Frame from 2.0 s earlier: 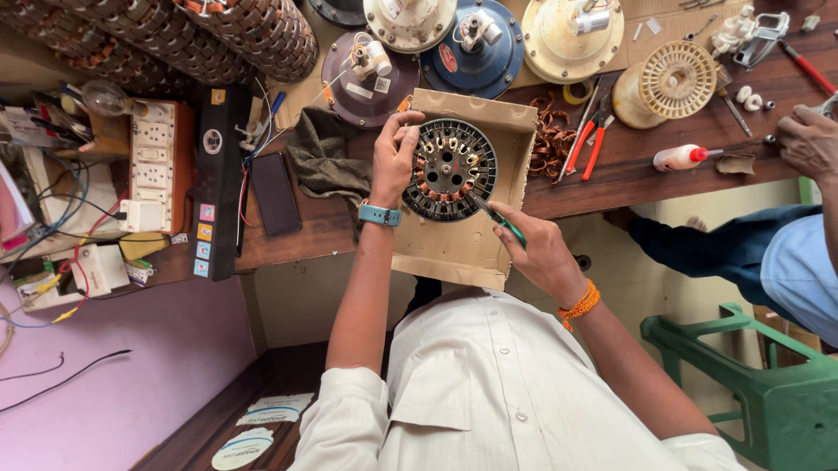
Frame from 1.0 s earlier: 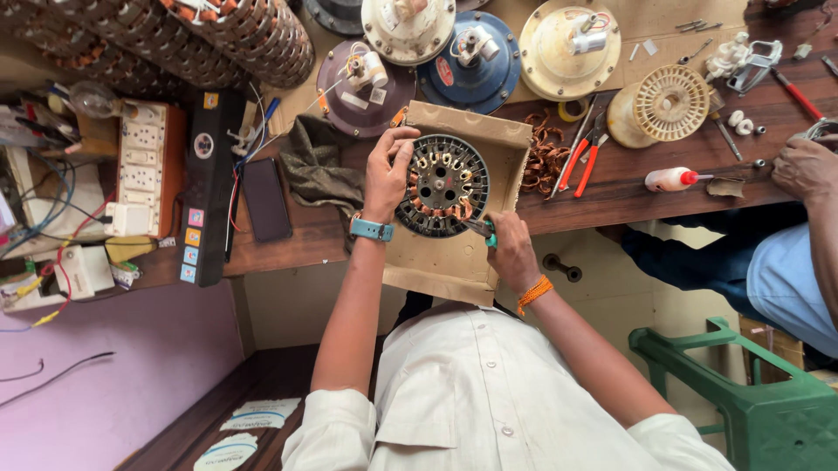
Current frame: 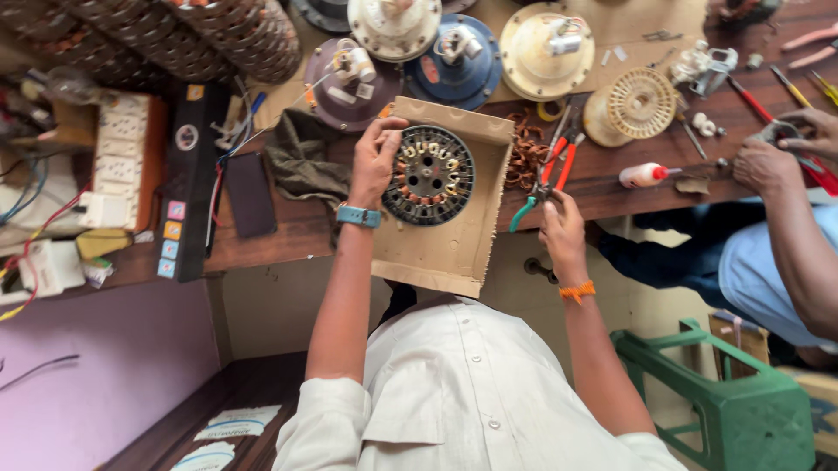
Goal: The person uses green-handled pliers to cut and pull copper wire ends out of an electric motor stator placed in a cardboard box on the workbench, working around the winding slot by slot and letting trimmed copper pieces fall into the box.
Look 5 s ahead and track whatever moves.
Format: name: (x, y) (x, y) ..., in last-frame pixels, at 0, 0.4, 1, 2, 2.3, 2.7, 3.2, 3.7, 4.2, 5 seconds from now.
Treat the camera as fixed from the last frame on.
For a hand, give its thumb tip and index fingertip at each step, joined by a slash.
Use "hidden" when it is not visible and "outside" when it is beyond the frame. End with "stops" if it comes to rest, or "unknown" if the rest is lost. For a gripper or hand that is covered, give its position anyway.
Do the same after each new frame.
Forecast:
green-handled pliers: (534, 200) (524, 213) (500, 229) (479, 203) (485, 207) (484, 207) (483, 204) (501, 210) (550, 197) (482, 212)
small copper coil: hidden hidden hidden (450, 183) (453, 182) (458, 181) (457, 182) (491, 180) hidden hidden
left hand: (398, 131)/(404, 123) (396, 133)/(402, 128) (392, 150)/(373, 124) (405, 130)/(417, 125) (407, 131)/(420, 126) (409, 131)/(421, 126) (410, 131)/(420, 122) (408, 129)/(392, 92) (405, 130)/(409, 113) (399, 137)/(405, 130)
right hand: (546, 203)/(545, 189) (530, 227)/(532, 203) (516, 244)/(511, 223) (485, 216)/(475, 188) (484, 218)/(487, 192) (494, 234)/(481, 194) (492, 223)/(482, 198) (491, 215)/(492, 195) (548, 191)/(557, 177) (489, 228)/(484, 199)

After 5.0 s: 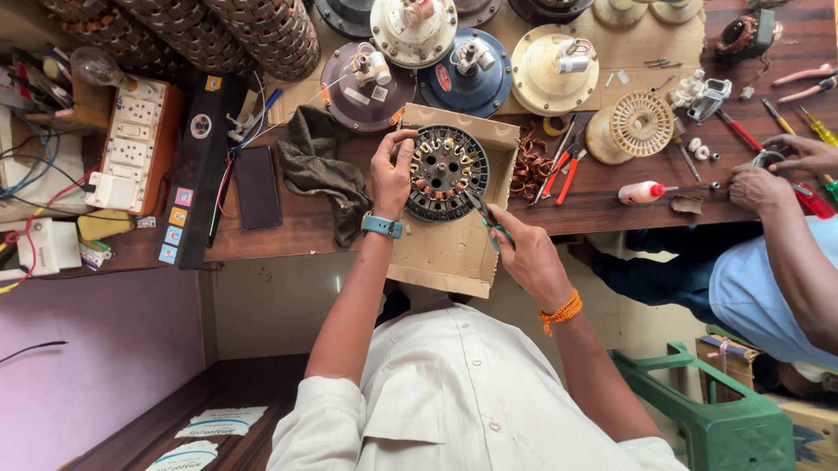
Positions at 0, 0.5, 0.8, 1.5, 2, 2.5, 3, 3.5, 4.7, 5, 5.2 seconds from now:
green-handled pliers: (487, 216) (492, 215) (490, 213) (511, 214) (519, 248) (489, 276) (532, 241) (544, 227) (497, 225) stops
small copper coil: (461, 186) (461, 186) (461, 186) (506, 189) (503, 228) (457, 259) hidden hidden hidden hidden hidden
left hand: (410, 140)/(415, 134) (412, 140)/(419, 135) (411, 140)/(418, 135) (410, 141)/(418, 137) (417, 198)/(419, 192) (449, 245)/(462, 238) (410, 235)/(410, 226) (376, 211)/(382, 207) (394, 177)/(398, 169) (411, 138)/(423, 130) (415, 138)/(429, 130)
right hand: (492, 231)/(489, 203) (489, 230)/(488, 194) (493, 230)/(499, 214) (499, 216)/(504, 208) (511, 252)/(514, 238) (492, 284)/(483, 263) (522, 240)/(527, 239) (557, 228)/(554, 220) (508, 238)/(505, 214) (499, 234)/(495, 207) (495, 234)/(497, 204)

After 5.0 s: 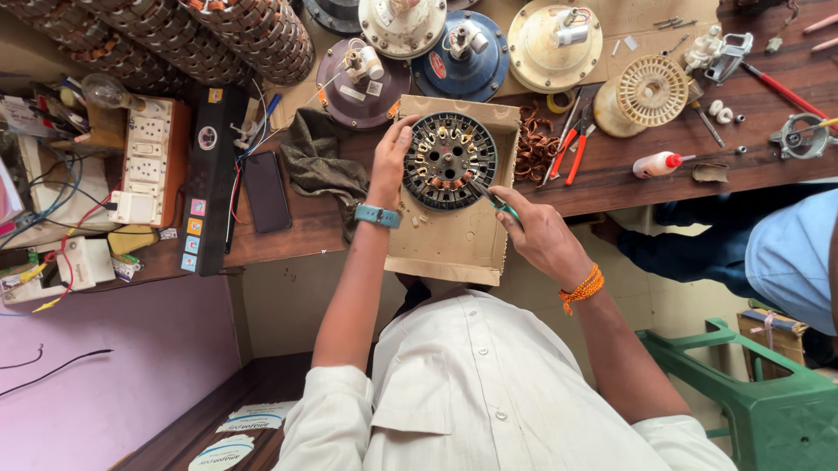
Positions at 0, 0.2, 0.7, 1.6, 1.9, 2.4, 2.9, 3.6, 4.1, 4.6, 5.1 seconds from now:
green-handled pliers: (496, 201) (499, 205) (498, 208) (547, 206) (560, 193) (562, 196) (496, 211) (491, 212) (490, 210) (535, 211) (557, 192)
small copper coil: (467, 177) (468, 178) (473, 178) (549, 178) hidden hidden hidden hidden hidden hidden hidden
small copper coil: hidden hidden hidden hidden hidden hidden (462, 180) (468, 180) (473, 183) (531, 178) hidden
left hand: (407, 128)/(419, 118) (411, 128)/(425, 118) (412, 129)/(425, 119) (415, 126)/(422, 117) (410, 127)/(417, 124) (412, 124)/(421, 119) (403, 142)/(397, 127) (420, 127)/(406, 95) (421, 125)/(398, 90) (421, 126)/(424, 112) (417, 128)/(422, 119)
right hand: (501, 218)/(494, 190) (497, 218)/(497, 187) (494, 228)/(505, 219) (527, 213)/(528, 201) (549, 196)/(560, 189) (575, 197)/(568, 188) (507, 219)/(503, 195) (484, 226)/(489, 189) (496, 222)/(491, 200) (519, 212)/(520, 204) (562, 185)/(568, 181)

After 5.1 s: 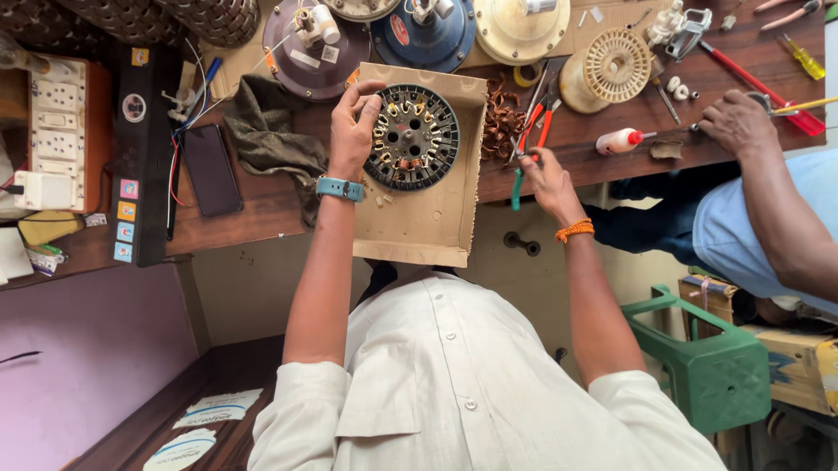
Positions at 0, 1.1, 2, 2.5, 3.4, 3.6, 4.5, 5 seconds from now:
green-handled pliers: (522, 167) (538, 227) (534, 266) (533, 264) (514, 212) (474, 191) (456, 183) (462, 183)
round black motor stator: (409, 136) (405, 133) (405, 133) (390, 138) (406, 138) (409, 137) stops
left hand: (378, 98)/(383, 88) (621, 363)/(630, 369) (454, 134)/(456, 86) (367, 86)/(375, 69) (359, 107)/(365, 100) (376, 103)/(373, 94) (382, 98)/(392, 87) (386, 97)/(397, 88)
right hand: (527, 160)/(533, 156) (537, 230)/(548, 219) (532, 271)/(539, 264) (529, 272)/(537, 264) (526, 227)/(526, 201) (475, 204)/(475, 177) (456, 195)/(453, 167) (453, 193)/(463, 162)

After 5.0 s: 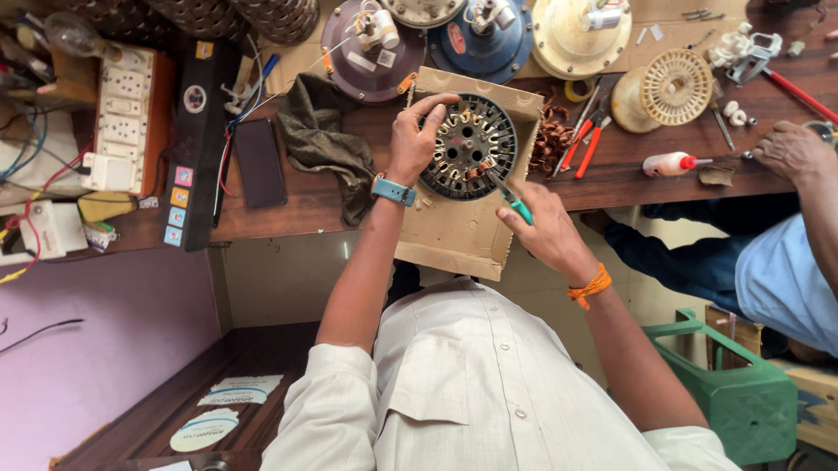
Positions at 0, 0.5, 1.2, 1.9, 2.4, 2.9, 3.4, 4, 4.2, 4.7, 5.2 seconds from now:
green-handled pliers: (512, 199) (513, 196) (501, 202) (484, 241) (479, 242) (481, 243) (476, 247) (477, 246) (479, 239) stops
small copper coil: (486, 165) (487, 169) (476, 186) (462, 237) (451, 230) (454, 235) (449, 236) (449, 236) (451, 226) (448, 226) (444, 222)
left hand: (442, 106)/(453, 98) (443, 106)/(441, 76) (450, 141)/(450, 123) (467, 238)/(471, 226) (453, 226)/(456, 213) (457, 247)/(460, 232) (450, 242)/(455, 233) (442, 233)/(453, 228) (438, 216)/(437, 208) (445, 231)/(448, 218) (438, 222)/(441, 214)
right hand: (502, 208)/(514, 177) (510, 211)/(523, 201) (516, 208)/(509, 193) (502, 241)/(496, 230) (501, 246)/(492, 235) (502, 248)/(494, 238) (502, 250)/(494, 238) (500, 251)/(493, 238) (498, 249)/(492, 235) stops

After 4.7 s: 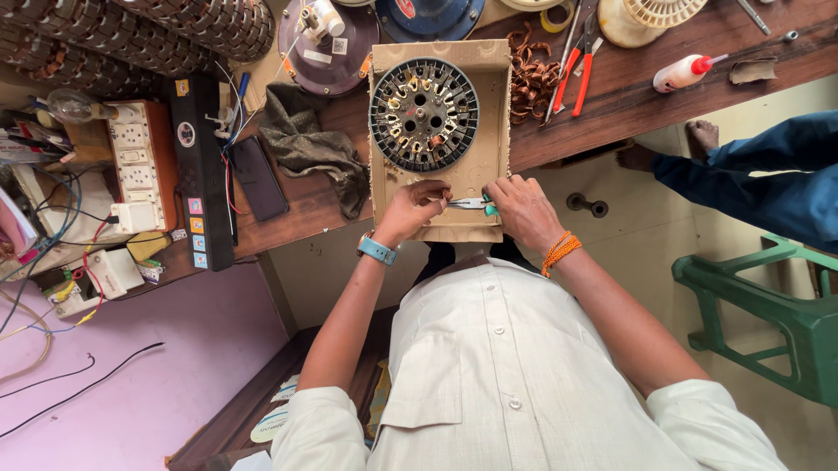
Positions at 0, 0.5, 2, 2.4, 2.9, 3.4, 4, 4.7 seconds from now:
green-handled pliers: (477, 203) (473, 202) (477, 197) (477, 198) (482, 196) (578, 138) (560, 136) (503, 171)
left hand: (443, 202)/(446, 187) (437, 194)/(440, 185) (446, 198)/(439, 179) (447, 199)/(443, 182) (442, 192)/(435, 177) (414, 189)/(413, 179) (370, 155)/(378, 148) (385, 154)/(400, 146)
right hand: (503, 210)/(490, 197) (499, 204)/(490, 196) (506, 210)/(492, 192) (498, 208)/(494, 194) (495, 207)/(493, 190) (570, 150)/(584, 145) (579, 137)/(574, 124) (517, 183)/(515, 157)

